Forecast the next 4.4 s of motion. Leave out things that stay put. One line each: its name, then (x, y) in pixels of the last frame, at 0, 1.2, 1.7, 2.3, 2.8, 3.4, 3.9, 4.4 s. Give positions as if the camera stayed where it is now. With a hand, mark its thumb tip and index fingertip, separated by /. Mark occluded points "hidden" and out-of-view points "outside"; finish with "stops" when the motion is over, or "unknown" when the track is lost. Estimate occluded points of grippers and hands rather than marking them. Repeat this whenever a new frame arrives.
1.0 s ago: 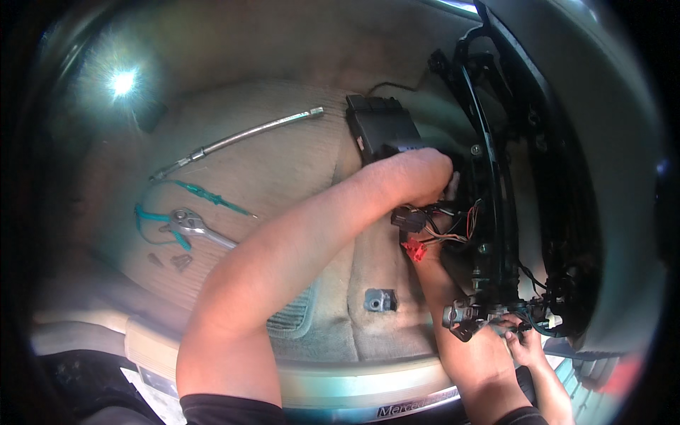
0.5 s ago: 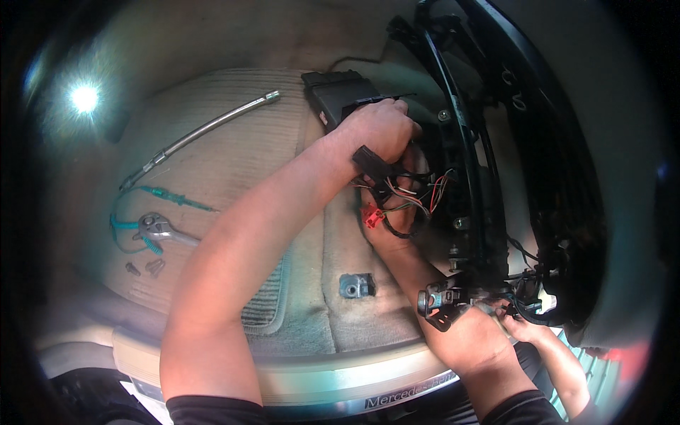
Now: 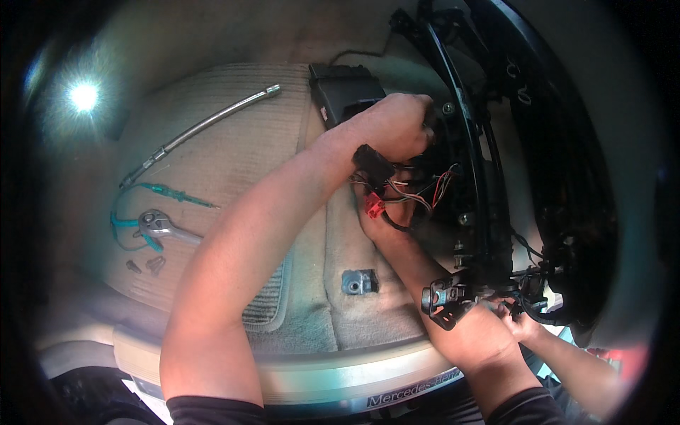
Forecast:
wiring harness with black and red connectors: (391, 178) (398, 176) (399, 178) (390, 172) (391, 172) (387, 161) (379, 160) (382, 157)
left hand: (420, 132)/(426, 113) (406, 114)/(415, 102) (408, 119)/(414, 105) (398, 148)/(401, 136) (390, 144)/(395, 133) (398, 126)/(407, 111) (375, 125)/(393, 116) (381, 125)/(395, 118)
right hand: (358, 182)/(378, 153) (399, 154)/(405, 143) (393, 161)/(407, 149) (398, 167)/(398, 161) (393, 157)/(406, 154) (377, 160)/(406, 133) (376, 160)/(401, 131) (372, 161)/(393, 131)

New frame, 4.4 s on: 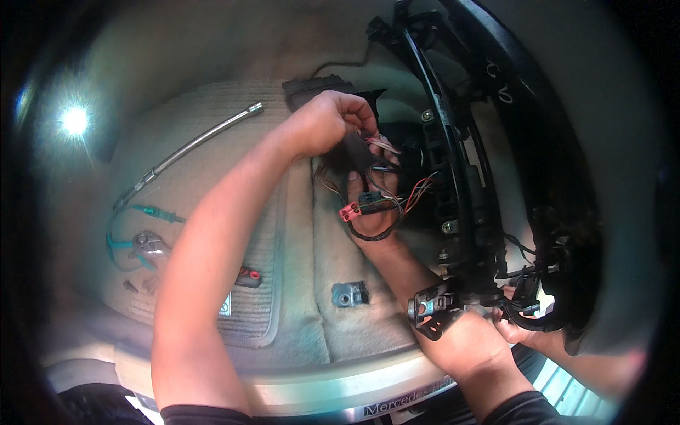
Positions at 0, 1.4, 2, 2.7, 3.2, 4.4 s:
left hand: (358, 138)/(371, 129) (369, 142)/(374, 127) (370, 144)/(375, 124) (358, 144)/(369, 129) (355, 139)/(367, 125) (352, 113)/(342, 104)
right hand: (352, 174)/(370, 143) (349, 176)/(378, 140) (346, 176)/(377, 141) (354, 177)/(382, 138) (355, 174)/(373, 138) (342, 189)/(344, 148)

